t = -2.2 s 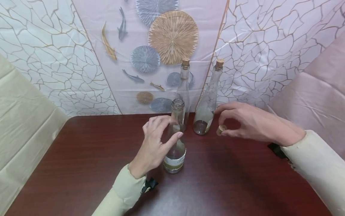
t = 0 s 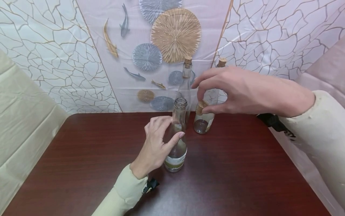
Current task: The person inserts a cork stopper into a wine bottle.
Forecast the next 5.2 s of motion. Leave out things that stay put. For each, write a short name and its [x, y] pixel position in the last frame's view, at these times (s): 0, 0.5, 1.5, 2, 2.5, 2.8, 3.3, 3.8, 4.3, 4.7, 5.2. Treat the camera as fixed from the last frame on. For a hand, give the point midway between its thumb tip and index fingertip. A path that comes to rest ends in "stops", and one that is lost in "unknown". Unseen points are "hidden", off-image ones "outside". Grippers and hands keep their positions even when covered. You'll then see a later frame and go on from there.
cork stopper: [202, 107] [196, 99] [186, 97] [181, 96] [181, 97] [181, 97] [181, 97] [182, 97] [180, 96] [180, 95] [165, 75]
clear glass wine bottle with label: [177, 138] [177, 138] [177, 138] [177, 138] [177, 138] [176, 138] [176, 137] [176, 138] [176, 138] [175, 136] [165, 119]
left hand: [184, 128] [184, 128] [184, 128] [184, 128] [184, 128] [185, 129] [184, 127] [184, 128] [184, 126] [183, 124] [173, 106]
right hand: [206, 109] [201, 102] unknown

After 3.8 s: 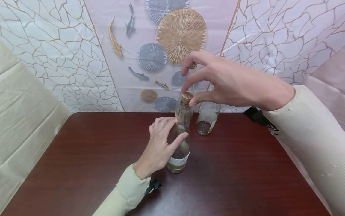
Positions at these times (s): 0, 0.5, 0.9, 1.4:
cork stopper: [187, 98] [186, 97] [185, 96] [171, 75]
clear glass wine bottle with label: [180, 139] [180, 138] [179, 136] [169, 119]
left hand: [188, 129] [188, 127] [187, 125] [177, 106]
right hand: [190, 100] [205, 105] [218, 122] [224, 144]

